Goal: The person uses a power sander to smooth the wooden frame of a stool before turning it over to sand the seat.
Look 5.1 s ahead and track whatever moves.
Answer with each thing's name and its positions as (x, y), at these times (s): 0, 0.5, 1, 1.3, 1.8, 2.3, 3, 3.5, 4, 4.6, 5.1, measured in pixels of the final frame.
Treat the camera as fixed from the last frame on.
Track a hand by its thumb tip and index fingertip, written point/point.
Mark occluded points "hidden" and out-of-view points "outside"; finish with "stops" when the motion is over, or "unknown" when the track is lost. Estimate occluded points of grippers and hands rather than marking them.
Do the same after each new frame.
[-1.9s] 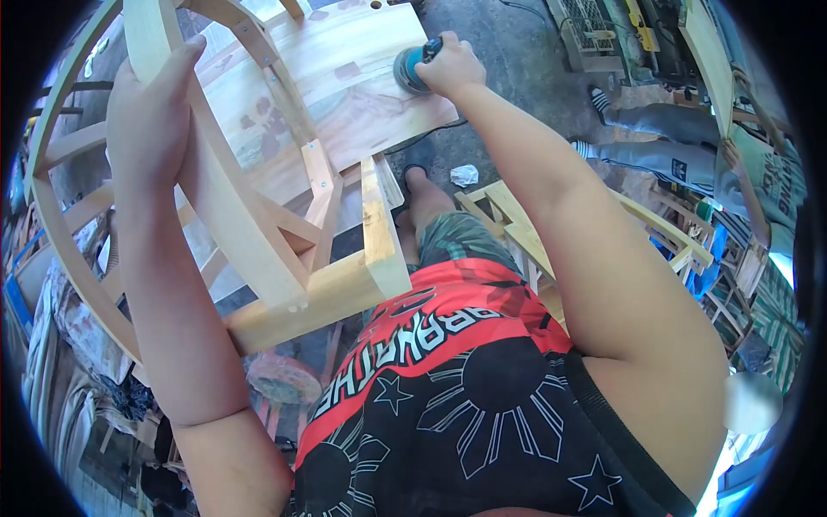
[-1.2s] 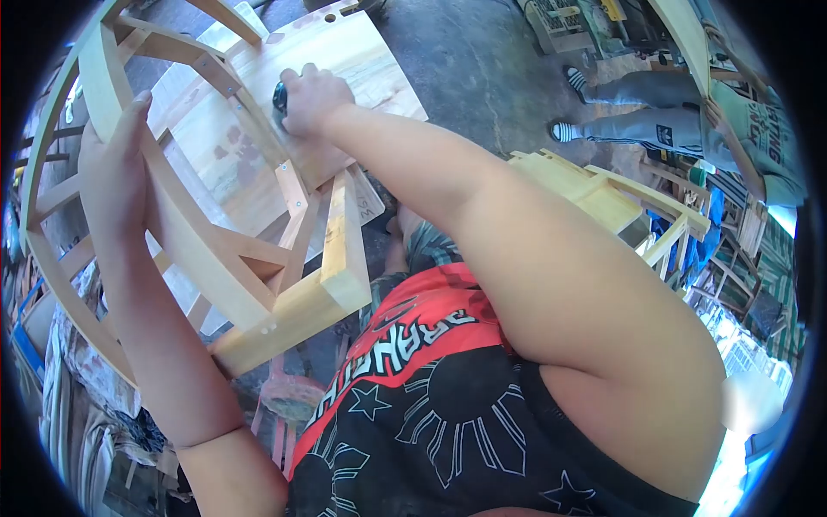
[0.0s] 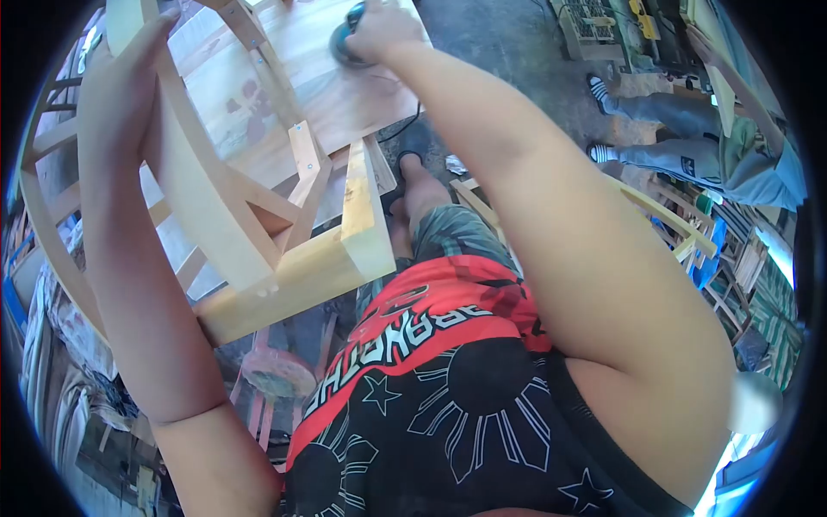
teal orbital power sander: (351, 40) (328, 51) (347, 45) (338, 49) (393, 33) (312, 53) (408, 36) (375, 4) outside outside outside
left hand: (168, 14)/(155, 33) (165, 21)/(150, 40) (162, 18)/(177, 2) (166, 26)/(167, 32) (160, 28)/(166, 28) (170, 11)/(150, 30) (167, 18)/(145, 33) (166, 20)/(147, 32) (168, 18)/(146, 32) (167, 21)/(143, 32) (166, 21)/(138, 29)
right hand: (358, 29)/(371, 11) (344, 30)/(342, 10) (359, 26)/(362, 7) (344, 32)/(352, 9) (396, 18)/outside (321, 44)/(330, 17) (418, 36)/(429, 10) outside outside outside outside

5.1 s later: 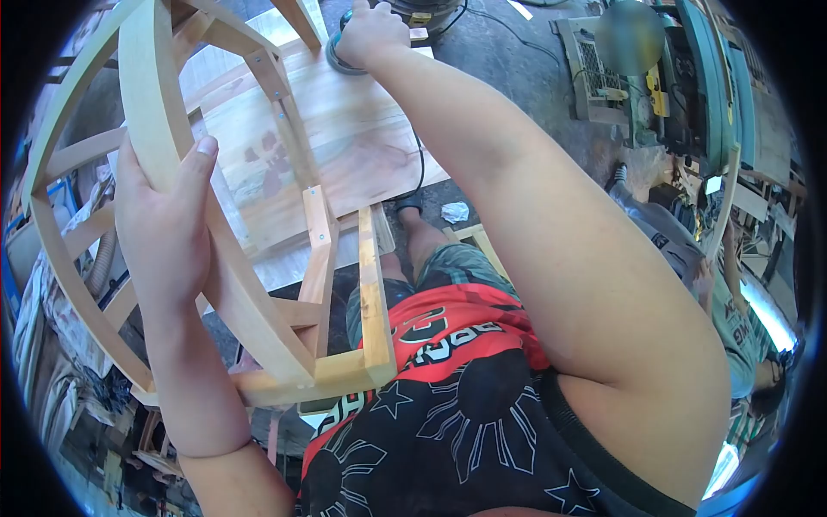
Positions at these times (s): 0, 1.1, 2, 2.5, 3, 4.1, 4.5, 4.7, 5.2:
teal orbital power sander: (342, 49) (358, 36) (411, 27) (345, 44) (342, 55) (402, 35) (405, 51) (392, 49) (399, 48)
left hand: (201, 137)/(166, 116) (198, 142)/(166, 116) (203, 141)/(171, 114) (201, 142)/(169, 117) (204, 140)/(174, 119) (211, 325)/(167, 245) (288, 465)/(254, 401) (299, 455)/(276, 411) (381, 333)/(375, 316)
right hand: (351, 32)/(364, 12) (367, 20)/(383, 1) (420, 7)/outside (357, 29)/(370, 6) (351, 43)/(364, 21) (412, 15)/(431, 0) (411, 30)/(429, 12) (400, 27)/(419, 11) (409, 38)/(429, 14)

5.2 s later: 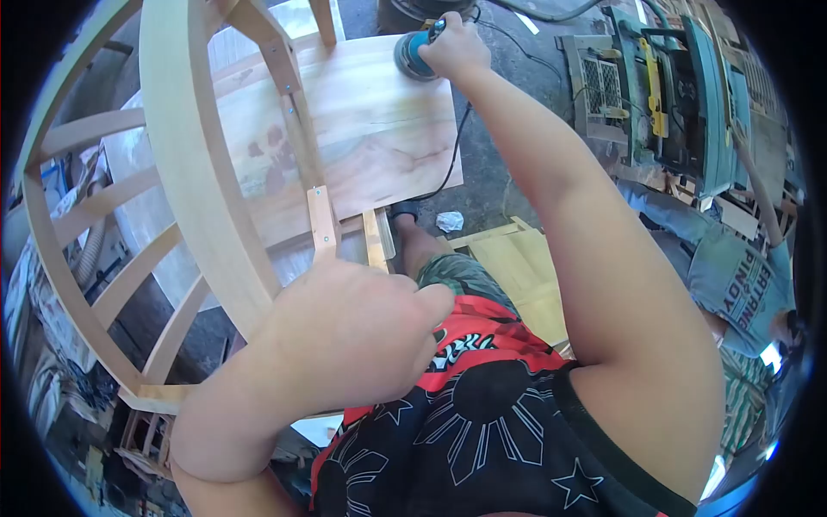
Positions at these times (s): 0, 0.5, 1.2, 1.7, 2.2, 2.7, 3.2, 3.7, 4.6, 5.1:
teal orbital power sander: (417, 53) (404, 58) (382, 66) (387, 50) (345, 71) (322, 74) (348, 64) (430, 53) (353, 86) (333, 103)
left hand: (406, 342)/(401, 324) (421, 331)/(387, 313) (417, 307)/(392, 295) (412, 312)/(391, 301) (416, 302)/(393, 293) (413, 299)/(390, 293) (421, 303)/(398, 297) (412, 300)/(390, 291) stops
right hand: (429, 43)/(450, 22) (415, 46)/(434, 27) (397, 58)/(405, 32) (403, 38)/(414, 14) (355, 58)/(367, 39) (334, 64)/(339, 43) (360, 61)/(368, 39) (445, 40)/(469, 25) (363, 84)/(360, 62) (348, 102)/(340, 76)

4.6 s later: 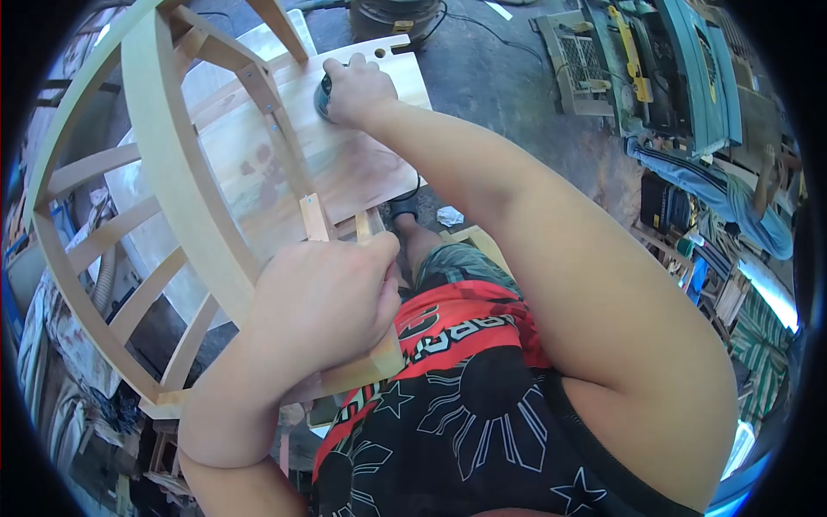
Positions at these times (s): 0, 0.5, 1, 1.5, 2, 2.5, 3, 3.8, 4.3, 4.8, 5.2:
teal orbital power sander: (326, 97) (310, 115) (317, 111) (391, 69) (299, 94) (386, 46) (329, 56) (322, 70) (402, 67) (330, 121) (403, 92)
right hand: (334, 94)/(329, 73) (322, 113)/(313, 89) (333, 108)/(326, 82) (397, 54)/(419, 33) (308, 92)/(312, 73) (398, 29)/(415, 15) (339, 43)/(354, 20) (332, 62)/(344, 41) (407, 55)/(430, 38) (346, 123)/(342, 98) (409, 88)/(427, 64)

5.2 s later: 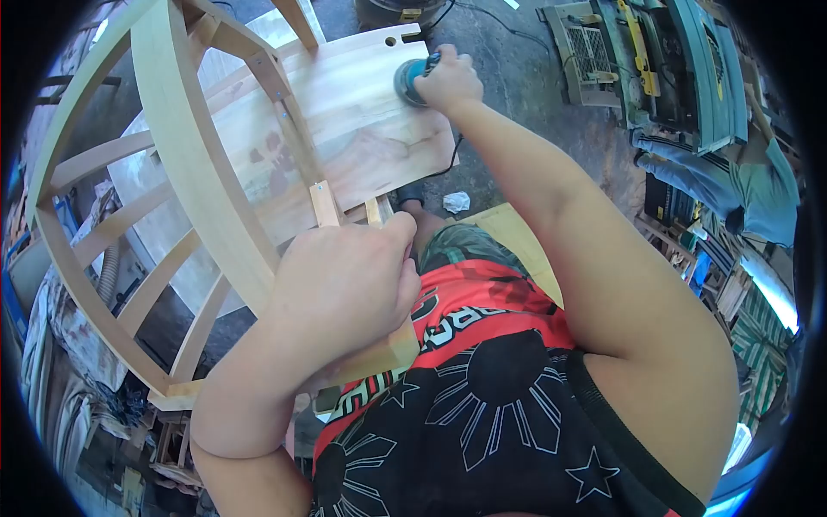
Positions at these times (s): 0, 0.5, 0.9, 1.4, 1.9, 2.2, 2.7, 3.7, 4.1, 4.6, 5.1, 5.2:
teal orbital power sander: (415, 80) (366, 121) (422, 112) (338, 161) (441, 125) (390, 149) (394, 159) (449, 156) (392, 190) (441, 157) (346, 141) (361, 125)
left hand: (400, 261)/(385, 254) (399, 265)/(385, 255) (376, 225)/(367, 231) (139, 201)/(174, 241) (148, 154)/(168, 197) (148, 155)/(187, 202) (138, 157)/(182, 217) (174, 140)/(198, 176) (168, 128)/(193, 160) (171, 139)/(212, 195) (146, 162)/(190, 227) (143, 168)/(189, 238)
right hand: (420, 76)/(439, 53) (381, 127)/(379, 97) (425, 108)/(444, 83) (350, 164)/(345, 136) (450, 116)/(472, 92) (396, 148)/(411, 116) (403, 165)/(412, 131) (457, 155)/(476, 132) (403, 202)/(413, 170) (448, 155)/(470, 131) (357, 143)/(361, 116) (373, 125)/(381, 98)

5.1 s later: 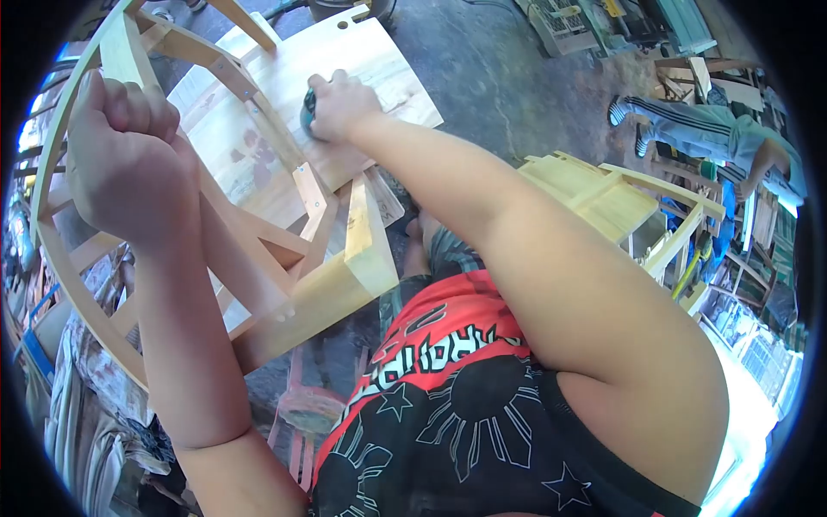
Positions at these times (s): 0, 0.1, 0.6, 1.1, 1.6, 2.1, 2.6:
teal orbital power sander: (311, 112) (324, 95) (350, 22) (298, 28) (343, 19) (324, 75) (369, 125)
left hand: (93, 84)/(114, 124) (90, 87)/(112, 131) (87, 105)/(115, 148) (181, 84)/(168, 147) (230, 81)/(184, 135) (95, 106)/(105, 146) (50, 331)/(73, 357)
right hand: (321, 110)/(322, 86) (334, 90)/(337, 66) (355, 2)/outside (302, 15)/outside (344, 7)/outside (328, 72)/(338, 41) (379, 123)/(391, 87)

